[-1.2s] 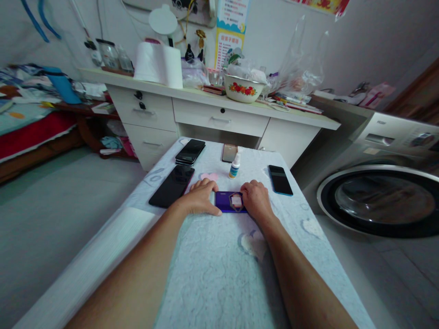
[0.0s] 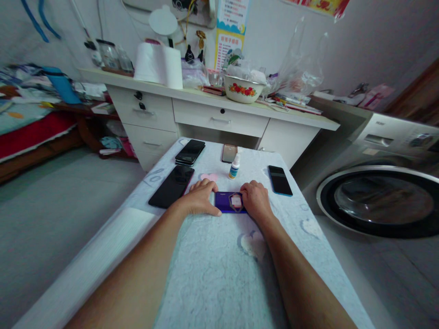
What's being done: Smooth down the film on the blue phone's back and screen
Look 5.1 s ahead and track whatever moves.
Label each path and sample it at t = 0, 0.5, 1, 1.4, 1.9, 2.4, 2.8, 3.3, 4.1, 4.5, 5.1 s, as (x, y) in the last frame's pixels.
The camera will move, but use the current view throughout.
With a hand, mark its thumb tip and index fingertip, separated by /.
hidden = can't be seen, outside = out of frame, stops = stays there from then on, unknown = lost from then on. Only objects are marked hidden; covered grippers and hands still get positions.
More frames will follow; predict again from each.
right hand: (244, 190)/(241, 192) (244, 190)/(241, 191) (244, 190)/(241, 192) (244, 190)/(242, 192) (248, 190)/(245, 191) (240, 190)/(238, 191) (237, 190)/(235, 192) (247, 190)/(243, 191) (258, 191)/(254, 192) (260, 192)/(257, 193) (261, 194)/(258, 195)

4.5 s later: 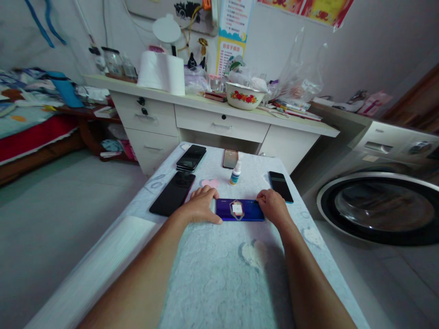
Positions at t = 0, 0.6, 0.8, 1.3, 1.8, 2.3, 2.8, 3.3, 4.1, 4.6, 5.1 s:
right hand: (261, 199)/(258, 200) (261, 201)/(259, 202) (259, 201)/(255, 201) (242, 201)/(239, 203) (248, 206)/(244, 206) (241, 200)/(238, 201) (239, 205)/(235, 205) (236, 203)/(231, 204) (240, 214)/(234, 218) (242, 212)/(237, 216) (242, 204)/(238, 204)

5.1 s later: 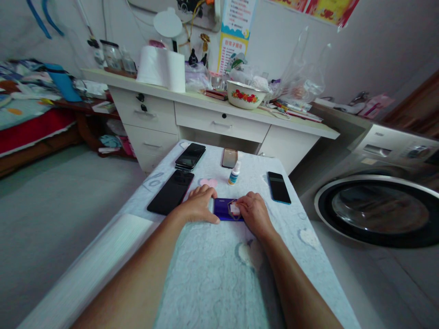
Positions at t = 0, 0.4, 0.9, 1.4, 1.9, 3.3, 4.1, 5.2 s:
right hand: (240, 204)/(236, 204) (235, 202)/(232, 203) (237, 202)/(234, 202) (235, 209)/(230, 211) (239, 217)/(234, 221) (232, 214)/(230, 217) (247, 203)/(245, 203) (248, 215)/(242, 216)

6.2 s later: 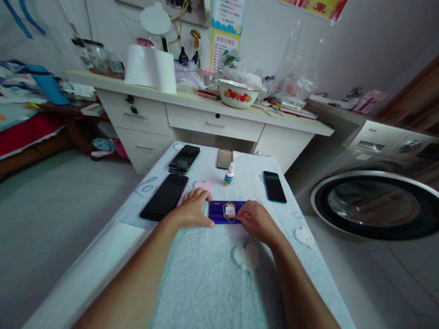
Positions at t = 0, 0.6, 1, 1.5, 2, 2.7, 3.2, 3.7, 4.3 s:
right hand: (242, 217)/(237, 219) (239, 222)/(235, 224) (251, 222)/(246, 225) (245, 220)/(241, 225) (262, 221)/(257, 225) (258, 217)/(257, 218) (254, 202)/(251, 203) (245, 208)/(242, 209) (250, 207)/(247, 208)

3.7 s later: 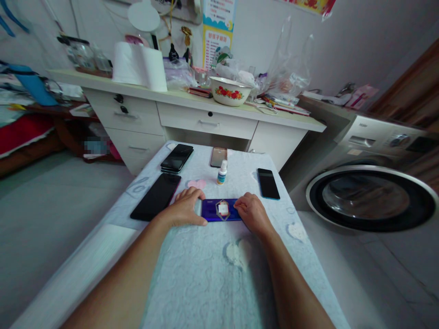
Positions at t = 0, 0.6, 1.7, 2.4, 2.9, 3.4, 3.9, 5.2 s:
blue phone with ring holder: (224, 209) (224, 209) (224, 209) (228, 205) (231, 206) (231, 201) stops
left hand: (203, 223)/(203, 201) (203, 222)/(206, 200) (204, 223)/(207, 201) (210, 214)/(209, 203) (213, 212)/(211, 210) (212, 200)/(212, 202) (212, 199)/(213, 199) (212, 204)/(211, 202)
right hand: (238, 206)/(235, 207) (242, 205)/(240, 206) (246, 208)/(245, 209) (249, 196)/(251, 199) (254, 194)/(255, 198) (257, 190)/(257, 191) (256, 193)/(251, 190) (256, 193)/(251, 189)

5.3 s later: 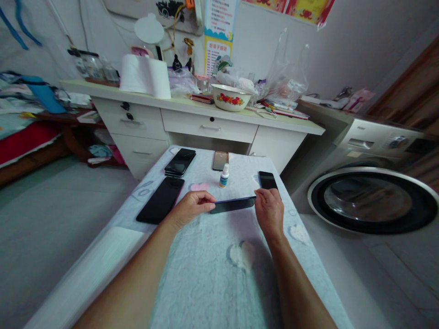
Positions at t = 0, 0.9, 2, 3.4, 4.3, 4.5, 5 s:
right hand: (259, 195)/(255, 192) (233, 203)/(225, 199) (243, 200)/(237, 196) (218, 209)/(209, 205) (224, 208)/(216, 203) (219, 210)/(210, 204) (226, 208)/(218, 202)

